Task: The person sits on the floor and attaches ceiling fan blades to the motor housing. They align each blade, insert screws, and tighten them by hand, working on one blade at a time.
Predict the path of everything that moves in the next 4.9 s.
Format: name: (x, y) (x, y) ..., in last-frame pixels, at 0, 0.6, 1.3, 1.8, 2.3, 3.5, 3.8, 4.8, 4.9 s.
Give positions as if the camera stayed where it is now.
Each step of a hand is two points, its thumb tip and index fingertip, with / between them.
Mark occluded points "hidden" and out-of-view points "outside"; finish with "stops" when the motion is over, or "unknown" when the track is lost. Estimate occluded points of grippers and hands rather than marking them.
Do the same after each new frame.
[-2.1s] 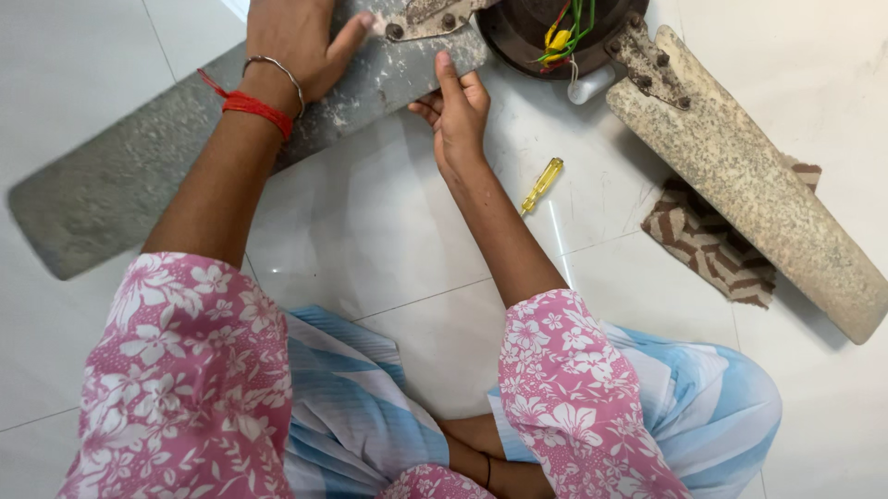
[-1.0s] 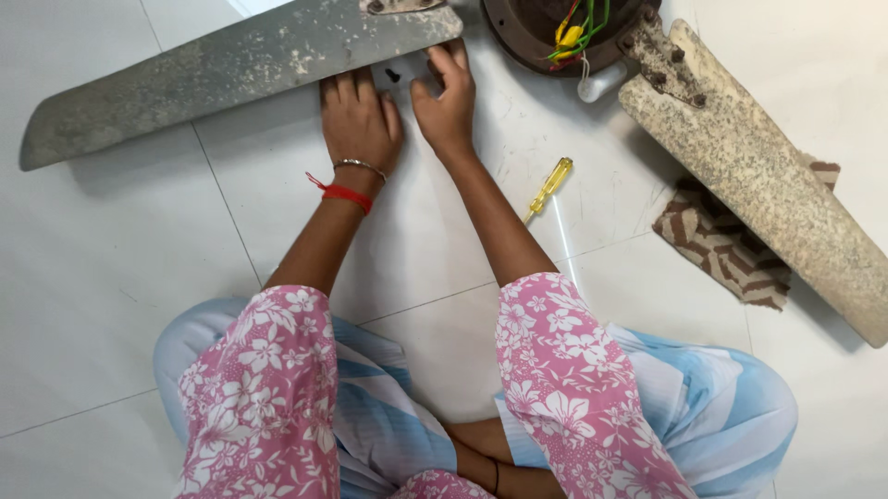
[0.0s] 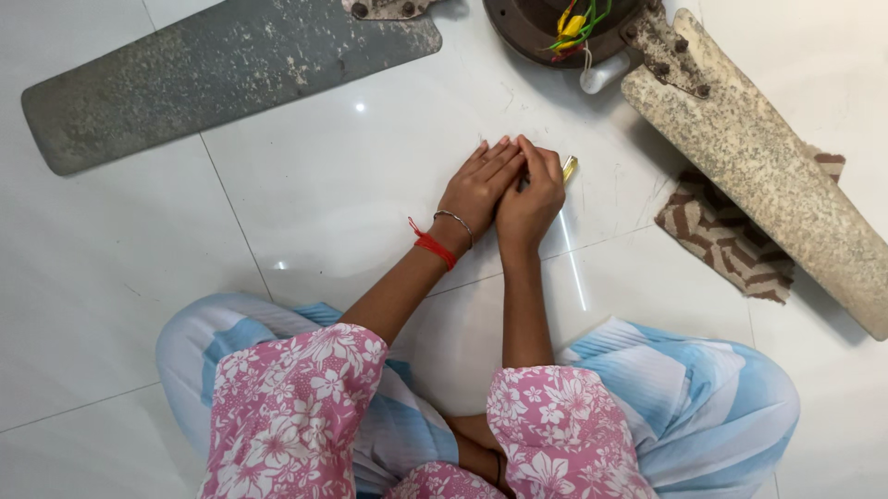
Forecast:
grey fan blade: (236, 67) (241, 53) (266, 59) (273, 86) (268, 101) (256, 96) (254, 101) (262, 105) (267, 104)
left hand: (505, 176)/(519, 150) (403, 54)/outside (385, 46)/(414, 0) (440, 72)/(468, 38) (445, 92)/(473, 55) (439, 87)/(470, 52) (437, 89)/(466, 50) (439, 82)/(467, 51) (437, 80)/(468, 48)
right hand: (513, 159)/(514, 135) (414, 36)/outside (445, 11)/outside (483, 35)/(477, 30) (519, 131)/(516, 118) (516, 17)/(508, 15) (521, 18)/(504, 10) unknown

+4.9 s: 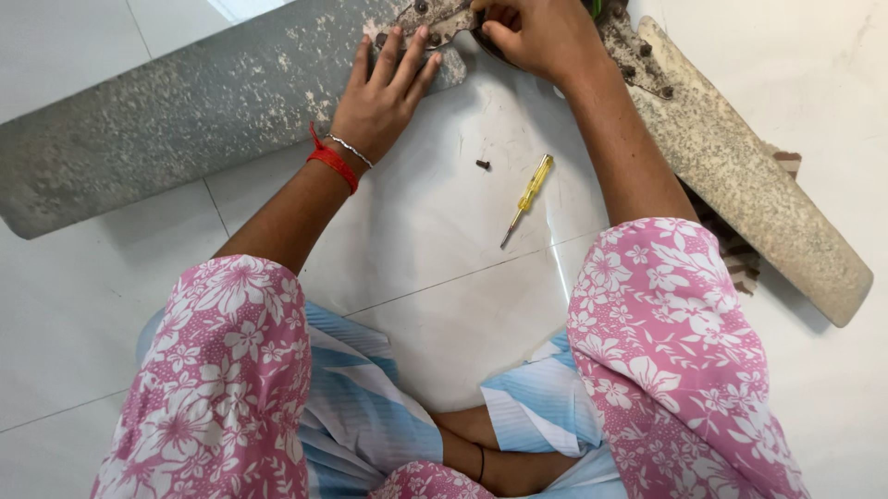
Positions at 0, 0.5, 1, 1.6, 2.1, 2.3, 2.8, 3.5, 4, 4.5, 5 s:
grey fan blade: (225, 107) (243, 98) (261, 97) (216, 107) (222, 109) (224, 108) (229, 108) (226, 107) (226, 107) (206, 100) (261, 109)
left hand: (407, 84)/(437, 53) (404, 89)/(435, 57) (402, 90)/(437, 62) (404, 93)/(434, 60) (405, 93)/(436, 57) (404, 92)/(436, 56) (404, 90)/(437, 57) (405, 88)/(438, 55) (401, 90)/(437, 57) (399, 94)/(436, 55) (384, 105)/(435, 57)
right hand: (485, 27)/(488, 14) (474, 25)/(482, 6) (473, 23)/(477, 14) (466, 26)/(491, 27) (467, 20)/(491, 22) (464, 18)/(494, 23) (469, 18)/(490, 20) (479, 23)/(479, 13) (483, 24)/(482, 19) (474, 25)/(480, 20) (468, 18)/(474, 12)

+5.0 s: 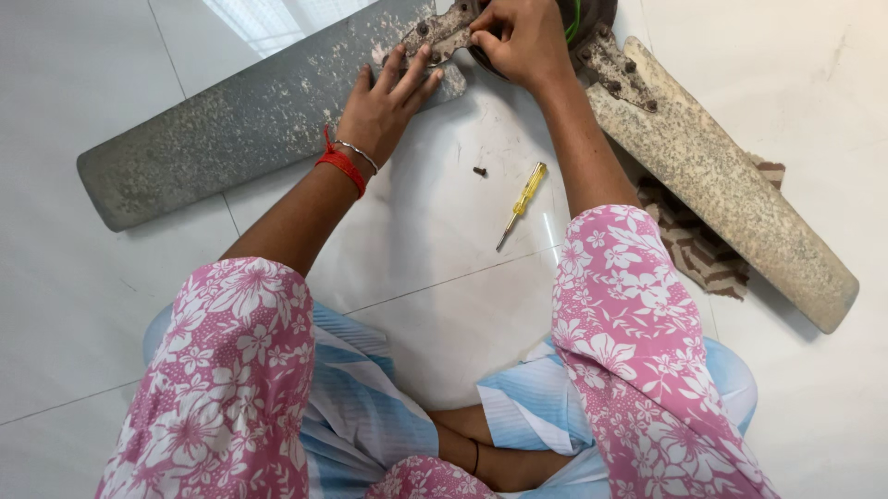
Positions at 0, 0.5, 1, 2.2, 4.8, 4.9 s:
grey fan blade: (275, 118) (278, 115) (241, 109) (236, 106) (251, 103) (255, 103)
left hand: (393, 115)/(442, 70) (399, 107)/(443, 71) (393, 93)/(433, 63) (388, 99)/(433, 63) (419, 113)/(438, 42) (445, 107)/(440, 13)
right hand: (474, 33)/(480, 27) (468, 31)/(485, 31) (469, 30)/(488, 33) (474, 35)/(480, 33) (468, 5)/outside unknown

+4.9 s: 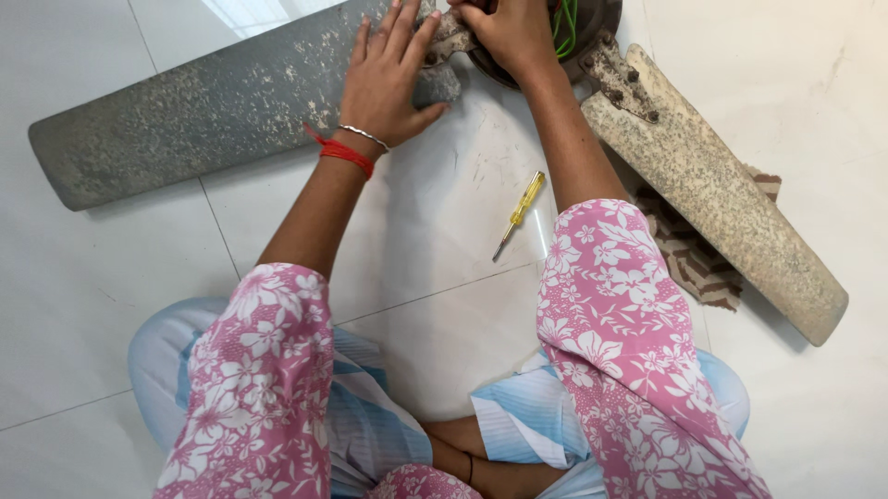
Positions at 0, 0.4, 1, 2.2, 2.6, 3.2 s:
grey fan blade: (250, 104) (247, 104) (229, 113) (246, 123) (257, 115) (255, 114)
left hand: (443, 110)/(439, 15) (426, 97)/(457, 25) (433, 100)/(456, 14) (448, 84)/(453, 10) (441, 83)/(451, 14) (452, 82)/(456, 7)

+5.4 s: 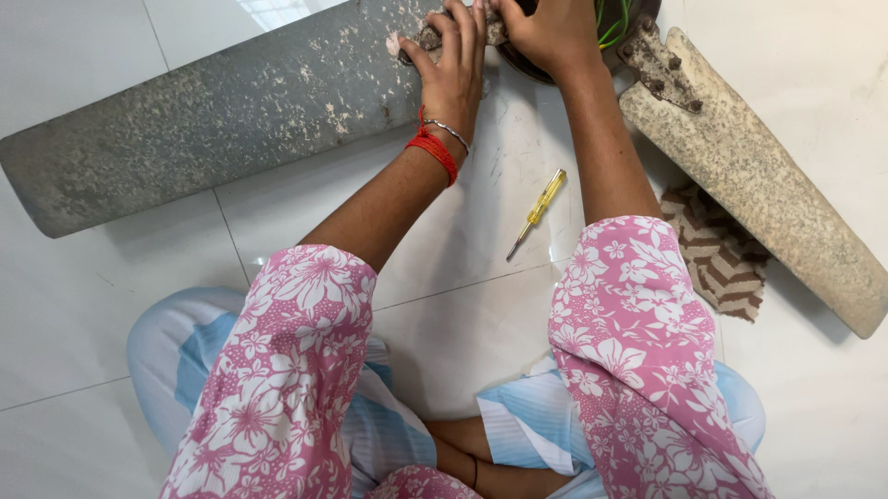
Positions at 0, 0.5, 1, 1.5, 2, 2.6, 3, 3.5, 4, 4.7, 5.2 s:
grey fan blade: (243, 116) (257, 114) (262, 104) (261, 82) (261, 90) stops
left hand: (458, 73)/(474, 1) (456, 82)/(475, 3) (452, 63)/outside (506, 77)/outside (482, 71)/(470, 2) (491, 70)/(468, 7) (491, 68)/(467, 5) (486, 70)/(469, 6) (480, 70)/(468, 5) stops

